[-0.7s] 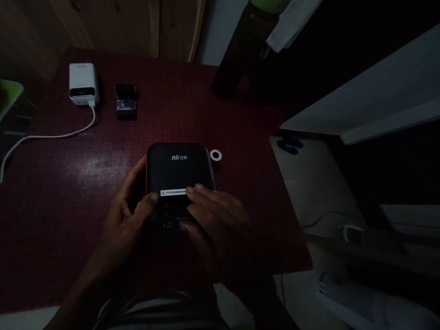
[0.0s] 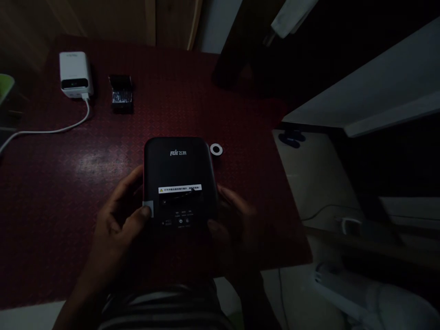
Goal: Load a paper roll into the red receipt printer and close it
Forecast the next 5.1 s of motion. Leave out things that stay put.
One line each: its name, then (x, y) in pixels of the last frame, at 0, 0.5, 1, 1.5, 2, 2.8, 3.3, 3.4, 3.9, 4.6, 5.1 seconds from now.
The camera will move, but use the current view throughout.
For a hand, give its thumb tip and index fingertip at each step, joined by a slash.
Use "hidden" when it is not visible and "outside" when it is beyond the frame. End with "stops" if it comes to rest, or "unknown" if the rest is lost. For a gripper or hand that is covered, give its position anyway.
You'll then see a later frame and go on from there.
black hinged receipt printer lid: (179, 166) (183, 150) (179, 127) stops
black-wrapped paper roll with white ends: hidden (180, 189) (180, 189) (178, 172) (261, 196) (227, 196) (218, 194) (218, 194) (218, 194) hidden hidden
black-wrapped paper roll with white ends: (215, 151) (215, 151) (215, 151) (215, 151) (215, 151) (215, 151) (215, 151) (215, 151) (234, 150) (178, 167) (177, 172)
left hand: (151, 199)/(143, 167) (151, 196)/(143, 165) (149, 204)/(144, 168) (158, 207)/(144, 169) (156, 206)/(144, 168) (161, 204)/(144, 168) (158, 203)/(144, 167) (158, 204)/(144, 167) (158, 205)/(144, 169) stops
right hand: (209, 216)/(220, 187) (206, 216)/(215, 187) (187, 180)/(171, 178) (179, 173)/(165, 175) (241, 202)/(243, 181) (228, 203)/(223, 189) (221, 212)/(218, 183) (233, 206)/(230, 180) (230, 159)/(231, 145) (181, 171)/(168, 174) (181, 176)/(157, 179)

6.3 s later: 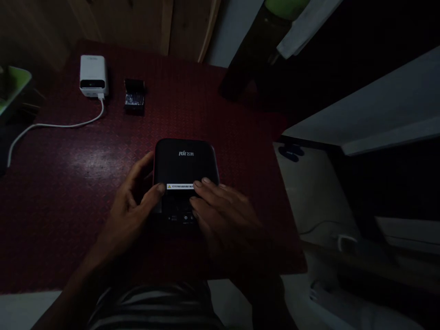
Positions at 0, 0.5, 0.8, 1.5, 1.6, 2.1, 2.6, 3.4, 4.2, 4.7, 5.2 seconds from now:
black hinged receipt printer lid: (186, 165) (192, 129) stops
black-wrapped paper roll with white ends: (221, 196) (221, 196) (221, 196) (221, 196) (221, 196) (221, 196) (221, 196) (221, 196) (235, 194) (185, 173) (185, 174)
black-wrapped paper roll with white ends: hidden hidden hidden (181, 172) (181, 172) (182, 170) (184, 175) (221, 161) stops
left hand: (166, 178)/(155, 152) (160, 188)/(155, 159) (161, 191)/(153, 162) (159, 193)/(155, 161) (157, 192)/(154, 161) (157, 194)/(153, 163) (157, 193)/(153, 163) (161, 188)/(152, 162) (161, 190)/(154, 163) (156, 194)/(154, 166) (156, 194)/(154, 164)
right hand: (202, 208)/(188, 201) (214, 209)/(214, 184) (211, 210)/(230, 181) (218, 185)/(198, 172) (198, 173)/(176, 170) (189, 171)/(173, 168) (193, 180)/(180, 173) (211, 165)/(217, 161) (233, 199)/(225, 184) (193, 176)/(178, 175) (183, 176)/(174, 177)

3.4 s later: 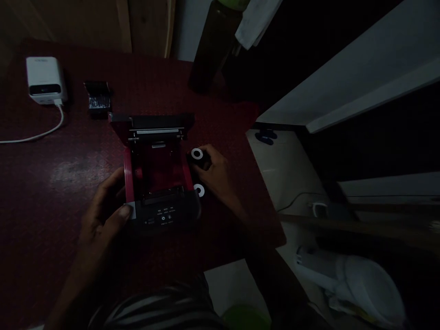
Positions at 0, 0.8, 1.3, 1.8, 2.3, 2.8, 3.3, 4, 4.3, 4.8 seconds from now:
black hinged receipt printer lid: (154, 127) (154, 127) (154, 127) (154, 127) (154, 127) (157, 139) (159, 165) (159, 166) (159, 166) (160, 131)
black-wrapped paper roll with white ends: (199, 191) (212, 187) (161, 174) (164, 175) (154, 179) (157, 180) hidden hidden hidden (158, 175)
left hand: (133, 195)/(124, 169) (133, 196)/(125, 170) (129, 201)/(126, 172) (129, 201)/(125, 170) (130, 202)/(126, 173) (104, 104)/(133, 125) (140, 183)/(129, 157) (136, 197)/(126, 165) stops
right hand: (188, 162)/(193, 157) (211, 192)/(201, 178) (168, 176)/(154, 178) (161, 178)/(152, 180) (153, 193)/(143, 201) (174, 197)/(161, 207) (171, 198)/(161, 202) (192, 197)/(188, 178) (187, 204)/(201, 175) (184, 204)/(203, 176)

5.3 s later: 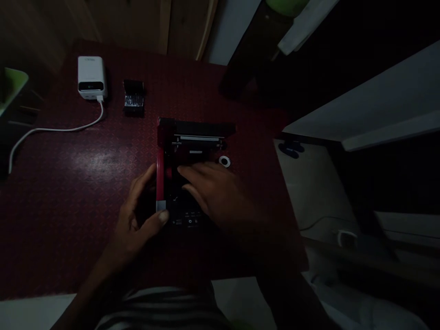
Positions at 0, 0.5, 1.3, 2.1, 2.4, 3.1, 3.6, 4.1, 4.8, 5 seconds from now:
black hinged receipt printer lid: (196, 135) (196, 135) (196, 135) (196, 135) (196, 135) (196, 135) (196, 135) (194, 154) (189, 169) (189, 171)
black-wrapped paper roll with white ends: (185, 179) (183, 173) (228, 201) (224, 194) stops
black-wrapped paper roll with white ends: (223, 162) (223, 162) (223, 162) (226, 164) (296, 210) (185, 175) (183, 179) (188, 191) hidden hidden
left hand: (167, 206)/(155, 164) (169, 207)/(156, 164) (168, 204)/(155, 165) (168, 205)/(155, 165) (169, 206)/(156, 165) (169, 207)/(158, 165) (166, 208)/(157, 168) (157, 135)/(160, 150) (172, 183)/(163, 158) (162, 190)/(160, 162)
right hand: (186, 181)/(174, 179) (187, 177)/(175, 174) (224, 206)/(220, 193) (223, 169)/(222, 158) (266, 205)/(260, 183) (189, 176)/(178, 177) (200, 196)/(173, 195) (203, 210)/(189, 207) (200, 214)/(189, 202) (206, 219)/(194, 198)

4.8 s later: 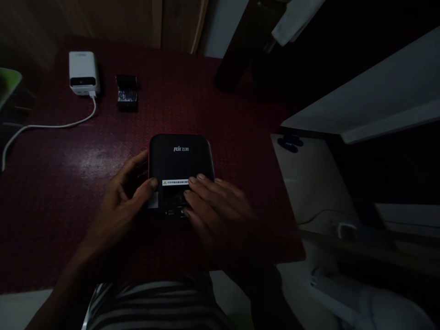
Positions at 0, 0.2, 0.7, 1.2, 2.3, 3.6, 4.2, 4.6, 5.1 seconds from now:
black hinged receipt printer lid: (181, 160) (180, 162) (189, 124) stops
black-wrapped paper roll with white ends: (217, 185) (217, 185) (217, 185) (217, 185) (217, 185) (217, 185) (231, 175) (179, 170) (182, 172)
black-wrapped paper roll with white ends: hidden hidden hidden (182, 172) (180, 165) (224, 154) stops
left hand: (163, 174)/(156, 151) (154, 181)/(153, 154) (156, 190)/(150, 160) (158, 189)/(153, 158) (161, 195)/(152, 160) stops
right hand: (192, 204)/(182, 193) (198, 209)/(186, 188) (229, 204)/(224, 189) (223, 186)/(206, 178) (178, 170)/(170, 162) (220, 193)/(220, 179) (225, 188)/(226, 169) (189, 174)/(177, 172) (187, 171)/(171, 173)

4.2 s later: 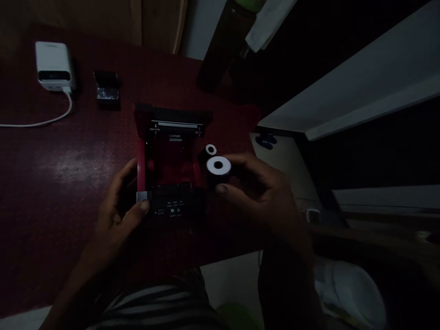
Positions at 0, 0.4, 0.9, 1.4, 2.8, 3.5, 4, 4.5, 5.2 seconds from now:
black hinged receipt printer lid: (174, 121) (174, 121) (174, 121) (174, 121) (171, 158) (174, 120) stops
black-wrapped paper roll with white ends: (217, 170) (169, 169) (171, 171) (167, 170) hidden hidden (165, 168) stops
left hand: (149, 193)/(137, 158) (149, 196)/(137, 159) (151, 196)/(139, 160) (140, 168)/(131, 140) (148, 180)/(140, 153) (146, 185)/(137, 155) (145, 189)/(141, 156) (151, 194)/(137, 158) (149, 194)/(137, 158)
right hand: (212, 183)/(212, 164) (177, 172)/(164, 171) (175, 169)/(159, 172) (171, 182)/(162, 195) (187, 195)/(186, 181) (201, 195)/(207, 176) (200, 192)/(199, 179) (199, 187)/(199, 175) (171, 166)/(156, 166)

